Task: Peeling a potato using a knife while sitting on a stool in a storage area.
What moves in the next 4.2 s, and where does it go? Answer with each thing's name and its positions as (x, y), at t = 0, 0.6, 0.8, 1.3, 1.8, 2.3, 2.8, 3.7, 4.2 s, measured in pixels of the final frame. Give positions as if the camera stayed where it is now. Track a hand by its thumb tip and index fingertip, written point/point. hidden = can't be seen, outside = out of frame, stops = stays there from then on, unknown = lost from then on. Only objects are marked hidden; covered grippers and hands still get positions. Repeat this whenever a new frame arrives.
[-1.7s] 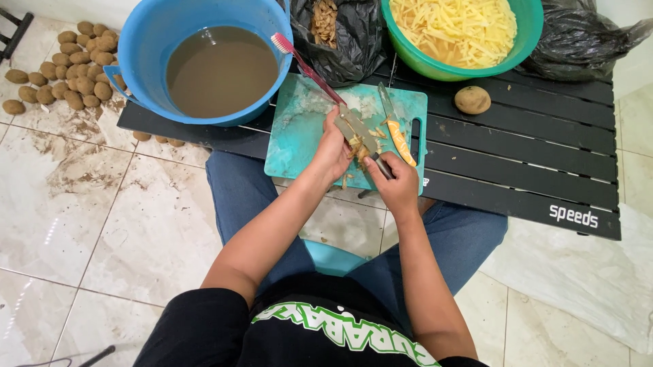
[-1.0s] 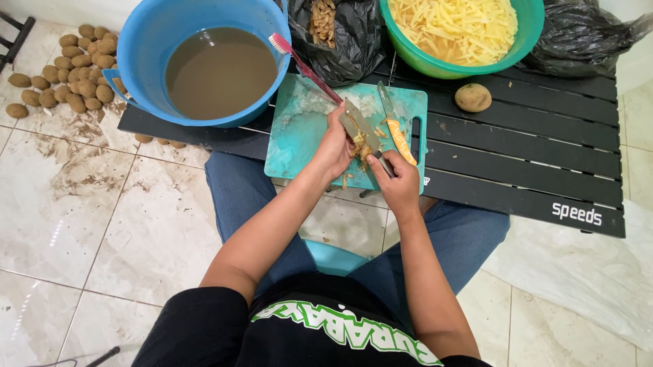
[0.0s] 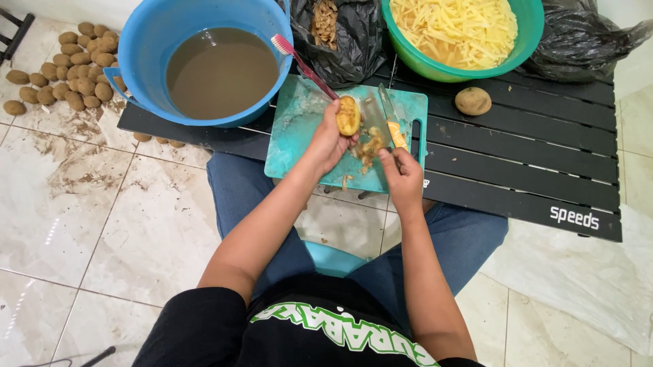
partly peeled potato: (348, 116) (351, 117) (353, 117) (357, 119) (362, 125) (365, 126) (366, 128) (366, 142) (347, 122)
black-handled steel peeler knife: (382, 135) (365, 142) (366, 141) (366, 141) (367, 140) (369, 137) (370, 138) (388, 125) (377, 130)
left hand: (338, 99)/(358, 112) (338, 105)/(361, 113) (340, 107)/(362, 114) (347, 112)/(362, 117) (358, 124)/(363, 115) (351, 127)/(368, 121) (353, 126)/(367, 115) (364, 132)/(372, 116) (336, 109)/(349, 109)
right hand: (383, 151)/(386, 167) (367, 158)/(377, 171) (367, 157)/(377, 171) (368, 156)/(377, 171) (369, 156)/(377, 172) (370, 154)/(379, 171) (371, 154)/(379, 171) (386, 142)/(386, 160) (377, 150)/(381, 162)

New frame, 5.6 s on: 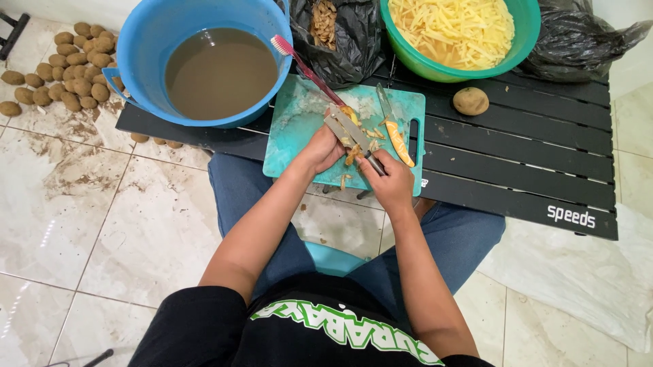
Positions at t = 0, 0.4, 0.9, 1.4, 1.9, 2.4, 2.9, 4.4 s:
black-handled steel peeler knife: (359, 142) (374, 132) (358, 142) (365, 138) (356, 143) (357, 142) (364, 138) (362, 139)
left hand: (332, 106)/(357, 120) (343, 110)/(353, 101) (333, 108)/(352, 103) (335, 107)/(352, 98) (334, 107)/(352, 96) (335, 110)/(353, 99) (341, 109)/(360, 97) (336, 112)/(345, 116)
right hand: (359, 158)/(370, 168) (374, 148)/(379, 163) (359, 161)/(371, 169) (366, 156)/(373, 165) (358, 162)/(370, 171) (360, 160)/(370, 170) (366, 153)/(374, 167) (363, 159)/(372, 168)

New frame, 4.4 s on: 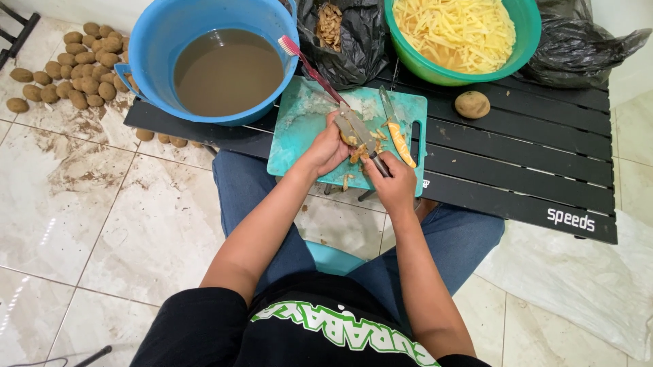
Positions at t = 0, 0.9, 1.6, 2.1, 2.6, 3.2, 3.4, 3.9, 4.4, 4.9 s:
black-handled steel peeler knife: (365, 140) (381, 134) (362, 143) (368, 140) (361, 144) (365, 143) (372, 136) (360, 143) (364, 142) (391, 123)
left hand: (340, 113)/(348, 118) (339, 111)/(344, 114) (336, 108)/(344, 115) (342, 113)/(353, 112) (334, 110)/(350, 101) (337, 109)/(356, 102) (342, 112)/(355, 100) (334, 109)/(348, 102) (338, 108)/(358, 101) (339, 110)/(360, 103)
right hand: (366, 159)/(375, 168) (378, 150)/(384, 164) (365, 161)/(375, 171) (369, 156)/(377, 169) (364, 161)/(374, 172) (365, 158)/(376, 169) (373, 152)/(378, 166) (362, 160)/(373, 171) (364, 158)/(374, 170) (389, 146)/(389, 165)

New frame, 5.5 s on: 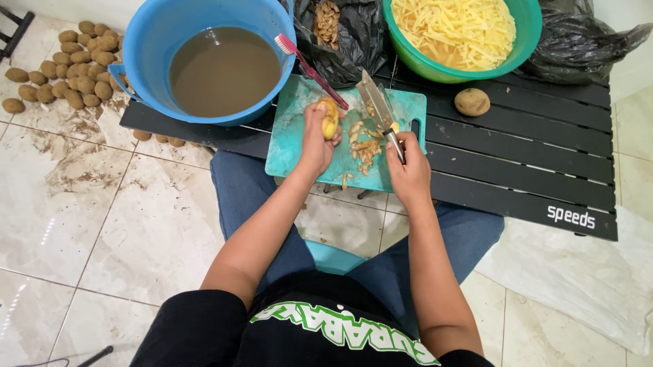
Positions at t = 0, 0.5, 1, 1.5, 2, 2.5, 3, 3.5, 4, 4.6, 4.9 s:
partly peeled potato: (329, 118) (361, 143) (367, 152) (369, 156) (370, 158) (342, 123) (354, 138) (344, 120) (350, 120) stops
black-handled steel peeler knife: (385, 119) (391, 127) (394, 121) (385, 127) (399, 121) (409, 117) (381, 113) (376, 124) (386, 125) (389, 121) (377, 128)
left hand: (322, 105)/(326, 105) (374, 154)/(372, 103) (379, 165)/(387, 128) (379, 170)/(389, 130) (381, 172)/(388, 142) (338, 112)/(347, 112) (347, 119)/(355, 118) (337, 109)/(338, 111) (343, 107)/(342, 115) (363, 137)/(357, 105) (360, 135)/(355, 102)
right hand: (391, 145)/(393, 141) (400, 154)/(395, 154) (404, 149)/(399, 149) (398, 154)/(397, 151) (408, 148)/(408, 146) (405, 143)/(400, 145) (356, 146)/(370, 130) (377, 144)/(380, 142) (387, 148)/(387, 153) (391, 145)/(391, 147) (382, 148)/(386, 151)

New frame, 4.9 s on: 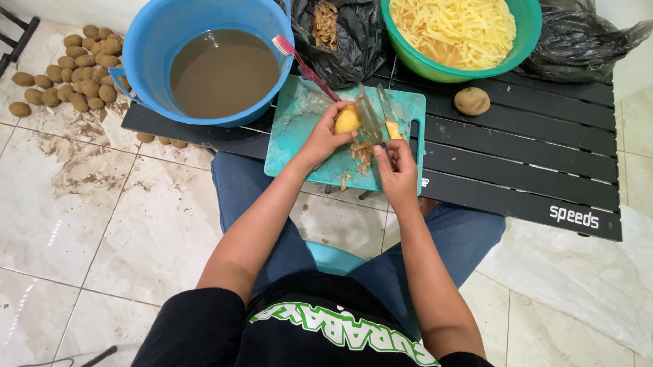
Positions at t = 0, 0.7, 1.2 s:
right hand: (379, 148)/(383, 151) (366, 150)/(376, 156) (367, 152)/(376, 156)

